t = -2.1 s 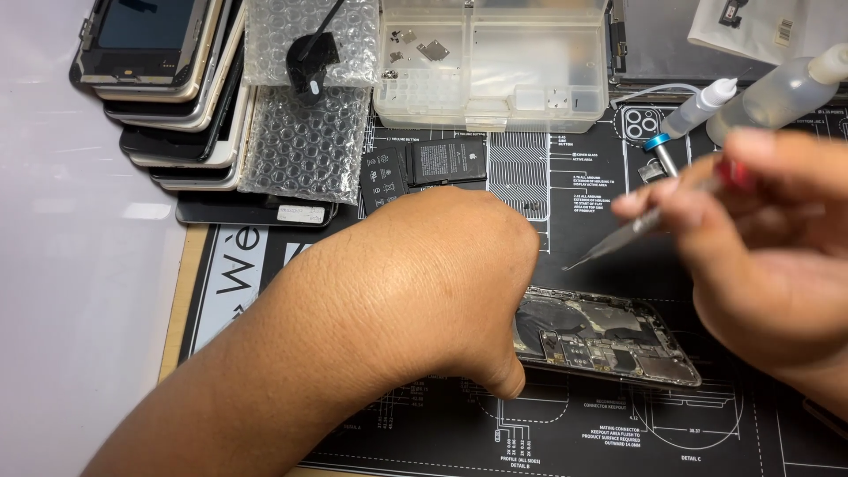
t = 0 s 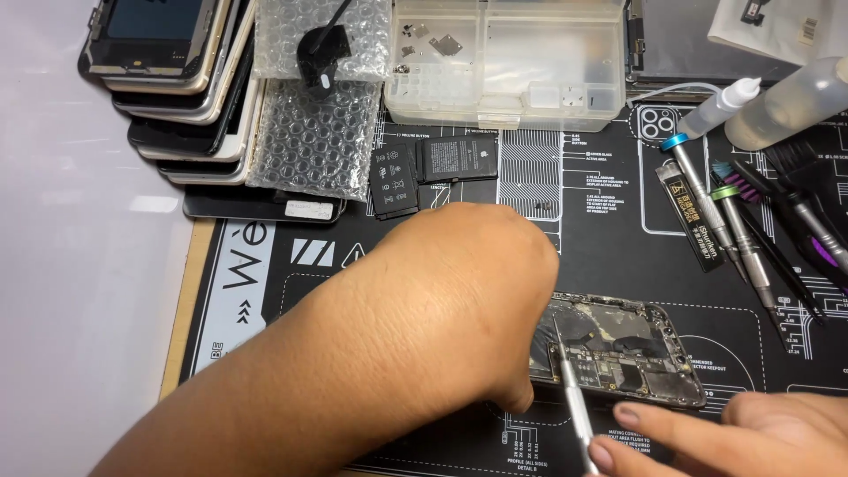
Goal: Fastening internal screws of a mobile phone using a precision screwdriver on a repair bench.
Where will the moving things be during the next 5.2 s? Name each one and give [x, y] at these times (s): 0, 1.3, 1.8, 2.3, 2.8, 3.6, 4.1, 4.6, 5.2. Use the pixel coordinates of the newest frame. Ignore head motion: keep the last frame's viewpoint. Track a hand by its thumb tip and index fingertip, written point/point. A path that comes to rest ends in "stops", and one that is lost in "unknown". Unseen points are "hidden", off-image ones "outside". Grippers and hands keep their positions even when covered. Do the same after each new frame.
silver precision screwdriver with red cap: [576, 408] [558, 387] [555, 384] [552, 380] [553, 380] [552, 376] [553, 375] [551, 360] [560, 364]
left hand: [520, 406]/[496, 335] [515, 402]/[503, 326] [514, 400]/[501, 325] [516, 399]/[502, 323] [518, 399]/[501, 324] [525, 392]/[503, 314] [521, 386]/[494, 323] [517, 385]/[483, 330] [520, 391]/[486, 321]
right hand: [700, 418]/[610, 461] [635, 434]/[577, 419] [625, 422]/[573, 417] [605, 446]/[564, 419] [599, 441]/[559, 414] [570, 426]/[560, 397] [572, 442]/[566, 397] [570, 449]/[562, 390] [558, 448]/[561, 384]

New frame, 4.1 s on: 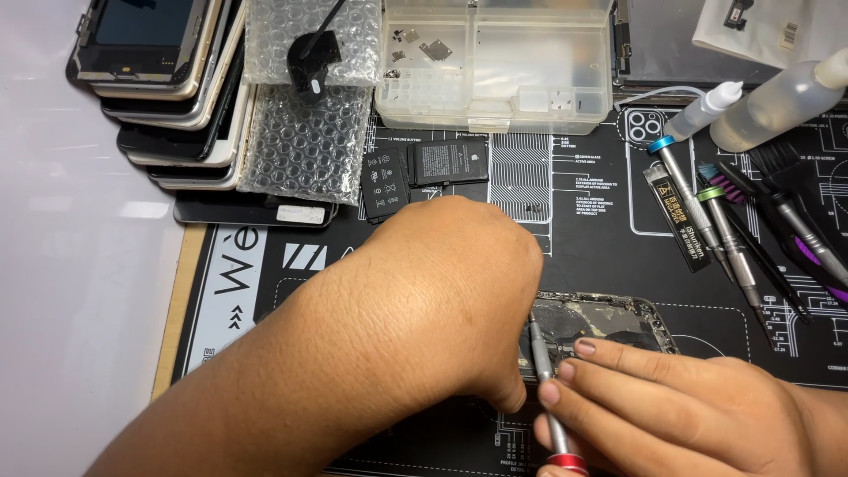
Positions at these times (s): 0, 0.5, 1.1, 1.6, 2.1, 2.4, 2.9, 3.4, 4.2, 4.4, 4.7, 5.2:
silver precision screwdriver with red cap: [546, 376] [543, 362] [552, 366] [561, 361] [557, 361] [552, 363] [552, 367] [551, 365] [627, 412] [667, 242] [635, 168] [627, 156]
left hand: [514, 388]/[488, 325] [509, 387]/[476, 333] [512, 392]/[479, 323] [520, 390]/[485, 315] [514, 385]/[483, 314] [512, 389]/[484, 312] [516, 394]/[486, 309] [517, 398]/[485, 313] [514, 418]/[495, 301] [498, 406]/[507, 276] [484, 405]/[506, 279] [467, 371]/[504, 280]
right hand: [565, 443]/[558, 398] [562, 450]/[554, 391] [550, 449]/[553, 385] [545, 441]/[588, 402] [567, 417]/[557, 373] [571, 425]/[557, 376] [585, 430]/[557, 384] [571, 427]/[557, 383] [676, 466]/[677, 435] [676, 277]/[745, 218] [658, 172]/[730, 122] [649, 156]/[715, 112]

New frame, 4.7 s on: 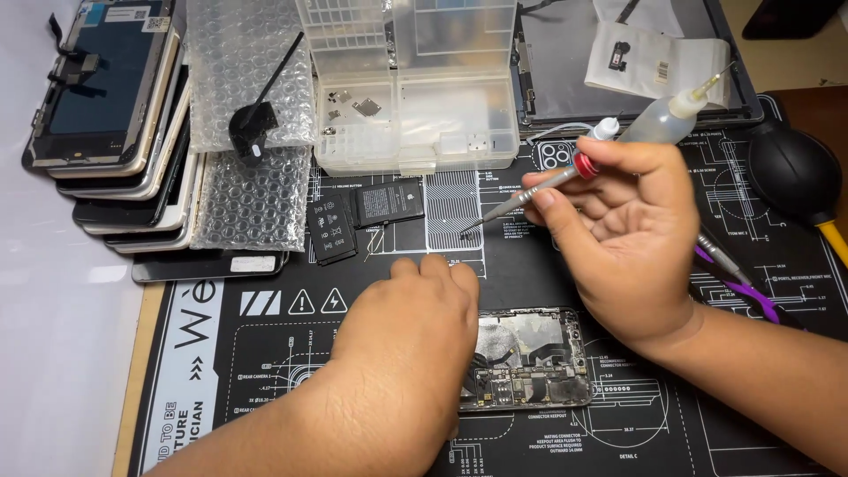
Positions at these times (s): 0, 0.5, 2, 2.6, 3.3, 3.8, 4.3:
silver precision screwdriver with red cap: [526, 196] [522, 186] [530, 182] [531, 183] [489, 398] [465, 408] [473, 400]
opened phone with exposed internals: [480, 360] [478, 360] [478, 361] [482, 360] [467, 354] stops
left hand: [438, 422]/[447, 301] [420, 391]/[446, 302] [423, 390]/[444, 303] [446, 413]/[443, 326] [449, 422]/[414, 370] [417, 443]/[362, 436] [430, 426]/[394, 398]
right hand: [546, 197]/[588, 155] [540, 184]/[581, 146] [548, 172]/[590, 132] [552, 173]/[593, 131] [550, 452]/[508, 450] [494, 456]/[472, 430] [519, 456]/[482, 419]

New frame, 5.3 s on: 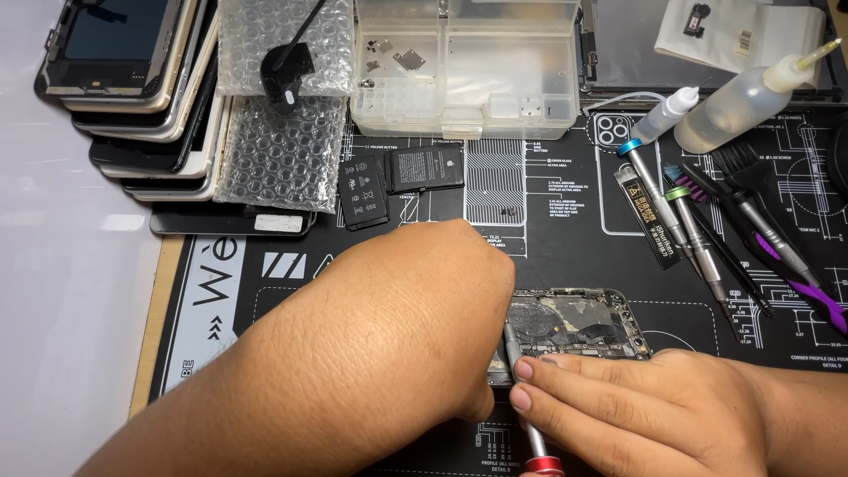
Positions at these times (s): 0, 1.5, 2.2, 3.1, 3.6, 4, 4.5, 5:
left hand: [480, 396]/[452, 359] [488, 405]/[454, 353] [486, 406]/[457, 351] [482, 395]/[455, 346] [483, 400]/[456, 342] [485, 401]/[456, 348] [481, 394]/[452, 348] [486, 399]/[448, 344]
right hand: [593, 456]/[530, 400] [576, 454]/[526, 402] [571, 452]/[530, 399] [559, 443]/[524, 391] [527, 446]/[525, 395] [545, 445]/[518, 379] [495, 449]/[509, 368] [512, 447]/[513, 375]

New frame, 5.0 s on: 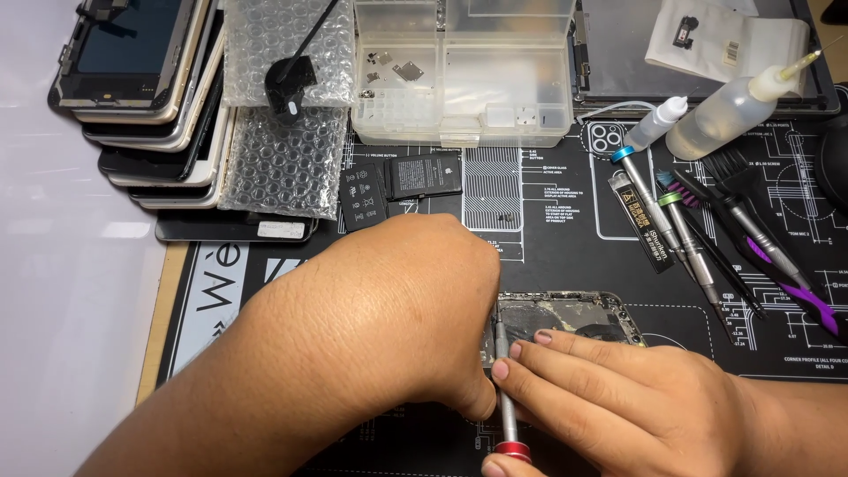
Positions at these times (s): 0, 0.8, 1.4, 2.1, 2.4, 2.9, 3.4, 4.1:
right hand: [508, 445]/[508, 374] [490, 456]/[512, 372] [490, 456]/[510, 373] [493, 448]/[510, 369] [489, 447]/[509, 367] [487, 444]/[511, 362] [481, 450]/[503, 368] [502, 452]/[509, 373]

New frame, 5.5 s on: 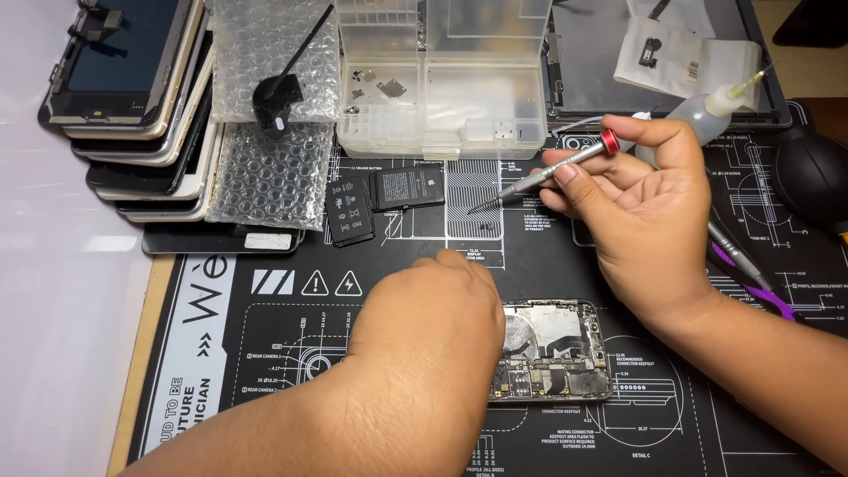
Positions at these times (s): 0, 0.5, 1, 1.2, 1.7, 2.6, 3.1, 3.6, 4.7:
silver precision screwdriver with red cap: [542, 176] [550, 172] [551, 174] [554, 175] [553, 175] [553, 176] [564, 175] [564, 168] [572, 174]
left hand: [444, 403]/[458, 297] [436, 410]/[453, 299] [444, 391]/[460, 314] [445, 392]/[461, 316] [452, 394]/[462, 333] [459, 402]/[461, 341] [463, 408]/[456, 344] [455, 399]/[456, 356] [473, 411]/[435, 362]
right hand: [563, 175]/[614, 135] [569, 170]/[618, 129] [571, 170]/[622, 126] [571, 169]/[628, 128] [570, 168]/[627, 131] [570, 169]/[628, 130] [581, 160]/[636, 115] [583, 162]/[629, 114] [591, 175]/[648, 131]

